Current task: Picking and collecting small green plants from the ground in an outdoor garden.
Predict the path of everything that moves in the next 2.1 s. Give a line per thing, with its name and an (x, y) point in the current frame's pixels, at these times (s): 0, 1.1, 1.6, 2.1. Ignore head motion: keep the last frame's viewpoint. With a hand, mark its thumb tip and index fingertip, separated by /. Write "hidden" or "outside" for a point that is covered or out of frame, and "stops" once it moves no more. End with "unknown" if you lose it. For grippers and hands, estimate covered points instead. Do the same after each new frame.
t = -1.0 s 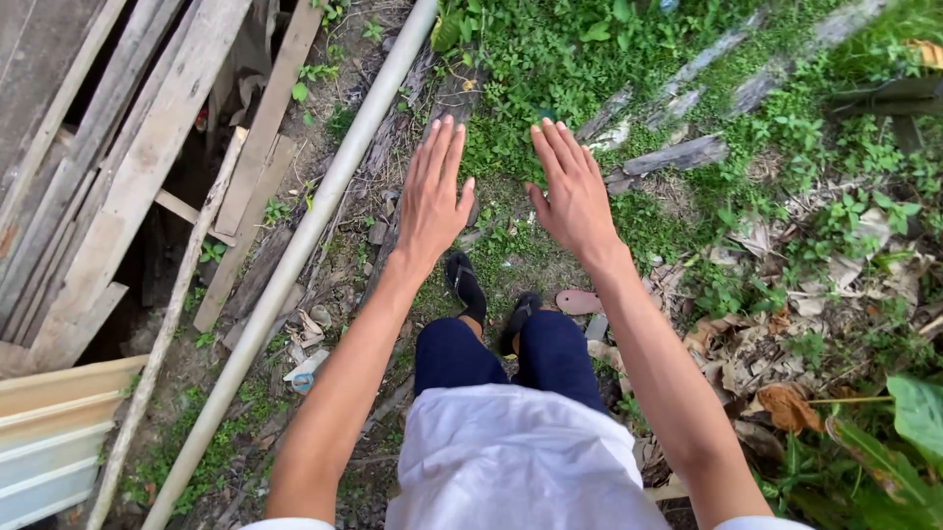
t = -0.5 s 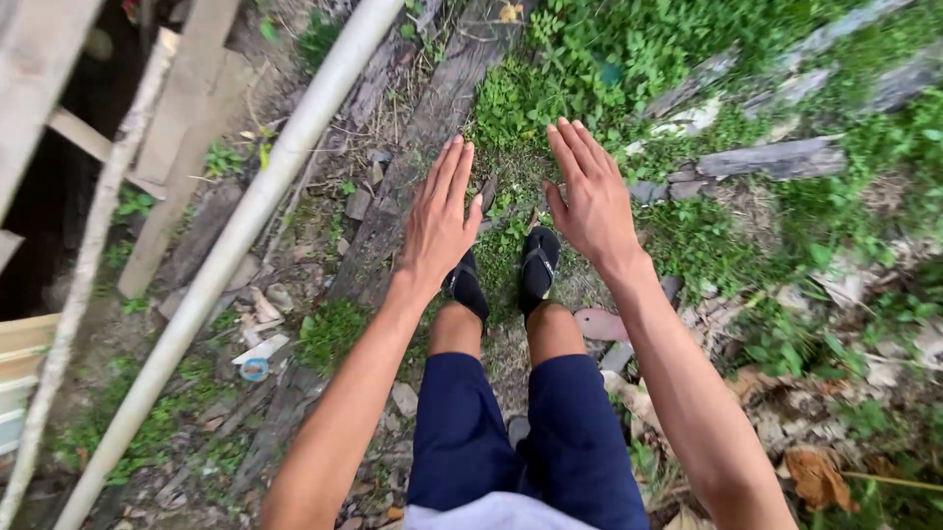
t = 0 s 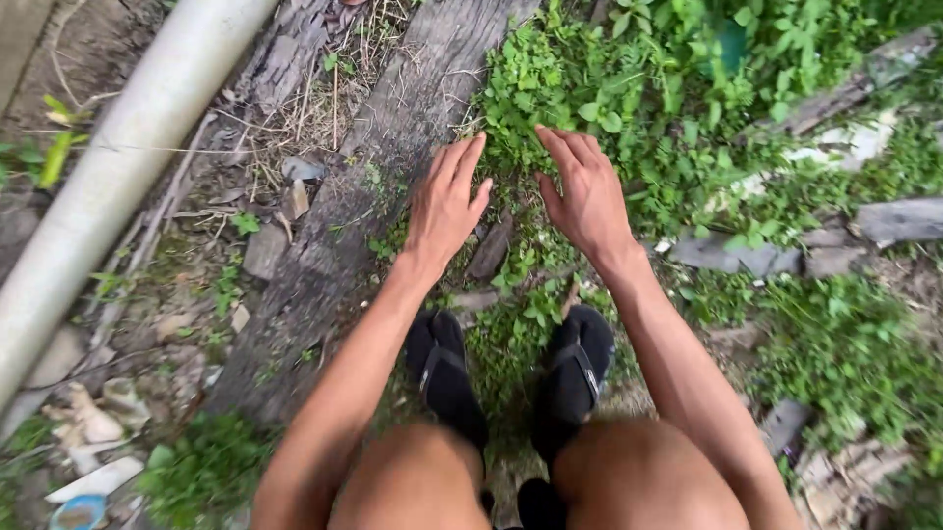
small green plant sprig: hidden (503, 166) (500, 172) (404, 130)
left hand: (489, 181)/(477, 132) (500, 172)/(501, 160) (498, 174)/(496, 166) (401, 128)/(398, 130)
right hand: (543, 177)/(541, 123) (516, 168)/(514, 157) (517, 174)/(515, 166) (414, 135)/(413, 122)

